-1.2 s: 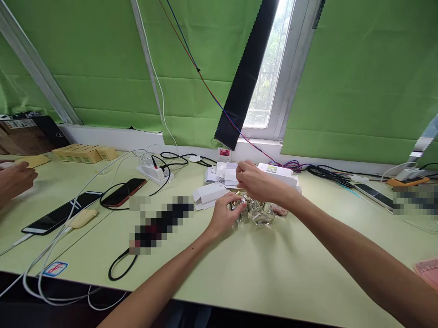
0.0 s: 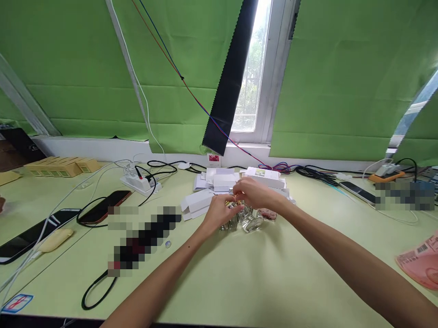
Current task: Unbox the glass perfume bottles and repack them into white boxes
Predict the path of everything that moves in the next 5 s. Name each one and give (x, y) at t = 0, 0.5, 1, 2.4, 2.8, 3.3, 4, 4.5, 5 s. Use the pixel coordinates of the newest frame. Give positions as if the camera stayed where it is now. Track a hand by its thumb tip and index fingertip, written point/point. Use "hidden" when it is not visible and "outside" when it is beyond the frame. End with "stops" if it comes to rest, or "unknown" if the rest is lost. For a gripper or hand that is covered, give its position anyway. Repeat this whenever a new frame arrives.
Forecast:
left hand: (244, 204)/(242, 205) (243, 206)/(243, 205) (243, 205)/(241, 203) (252, 207)/(246, 206) (248, 209)/(243, 204) (250, 206)/(241, 209) (248, 206)/(243, 205) (250, 206)/(243, 209) (248, 196)/(238, 199)
right hand: (242, 195)/(239, 200) (237, 200)/(238, 201) (236, 191)/(233, 194) (243, 197)/(248, 201) (247, 194)/(245, 197) (245, 190)/(239, 187) (249, 200)/(248, 206) (247, 180)/(245, 184) (245, 182)/(245, 184)

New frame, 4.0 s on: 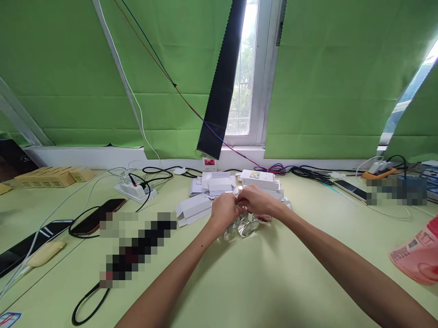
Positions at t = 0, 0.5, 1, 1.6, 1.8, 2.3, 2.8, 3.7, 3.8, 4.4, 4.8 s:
left hand: (244, 210)/(238, 209) (245, 210)/(238, 213) (243, 200)/(233, 204) (243, 200)/(236, 203) (244, 203)/(237, 203) (245, 205)/(236, 204) (242, 209)/(243, 211) (253, 224)/(248, 232) (254, 224)/(247, 231) (253, 225)/(251, 228) (252, 225)/(248, 230)
right hand: (244, 203)/(243, 210) (240, 184)/(239, 188) (239, 185)/(240, 187) (239, 192)/(241, 194) (239, 195)/(240, 195) (239, 189)/(235, 186) (249, 206)/(254, 209) (258, 207)/(254, 213) (258, 205)/(254, 210) (248, 214)/(253, 222) (259, 216)/(251, 219)

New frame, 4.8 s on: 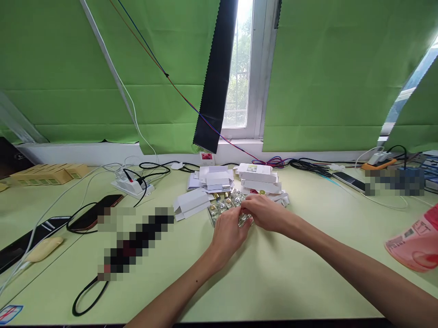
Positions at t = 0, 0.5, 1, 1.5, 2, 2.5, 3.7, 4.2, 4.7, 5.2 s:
small silver perfume cap: hidden (248, 195) (335, 245) (335, 245) (335, 245) (335, 245) (325, 236) hidden hidden hidden
small gold perfume cap: hidden hidden hidden (259, 192) (259, 180) hidden hidden hidden hidden hidden
left hand: (248, 219)/(244, 224) (249, 219)/(242, 220) (265, 208)/(255, 198) (256, 203)/(255, 202) (258, 206)/(254, 203) (261, 198)/(262, 193) (222, 186)/(223, 188) (212, 201)/(213, 203) (213, 202)/(213, 205) (210, 207)/(208, 215)
right hand: (255, 209)/(247, 213) (247, 195)/(250, 202) (258, 194)/(261, 197) (260, 196)/(263, 202) (260, 183)/(259, 184) (271, 197)/(267, 195) (332, 247)/(324, 249) (360, 235)/(372, 249) (355, 249)/(366, 259) (356, 250)/(367, 260)

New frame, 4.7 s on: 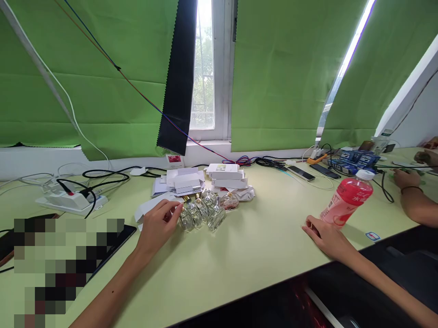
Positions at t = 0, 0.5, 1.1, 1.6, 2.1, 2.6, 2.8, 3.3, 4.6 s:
left hand: (181, 206)/(181, 210) (178, 212)/(176, 220) (205, 238)/(199, 251) (210, 241)/(201, 256) (208, 243)/(204, 256) (198, 243)/(208, 238) (196, 247)/(206, 242) (199, 248)/(202, 255) (205, 251)/(205, 261)
right hand: (303, 226)/(310, 232) (304, 227)/(311, 233) (312, 220)/(323, 235) (313, 223)/(326, 238) (309, 228)/(320, 240) (280, 236)/(288, 245) (273, 246)/(281, 255) (259, 295)/(263, 269) (260, 286)/(255, 288)

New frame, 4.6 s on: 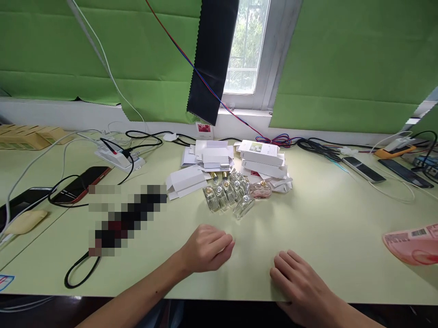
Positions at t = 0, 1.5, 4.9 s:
left hand: (229, 240)/(229, 251) (237, 250)/(229, 255) unknown
right hand: (281, 285)/(277, 289) (284, 282)/(276, 288) (277, 280)/(269, 274)

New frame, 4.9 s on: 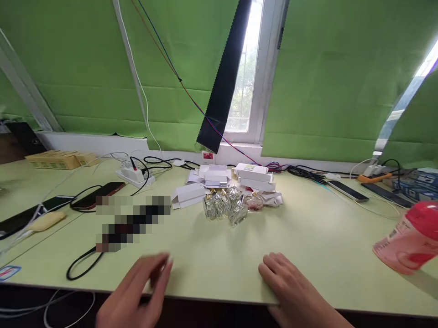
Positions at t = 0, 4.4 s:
right hand: (274, 299)/(264, 288) (270, 270)/(273, 274)

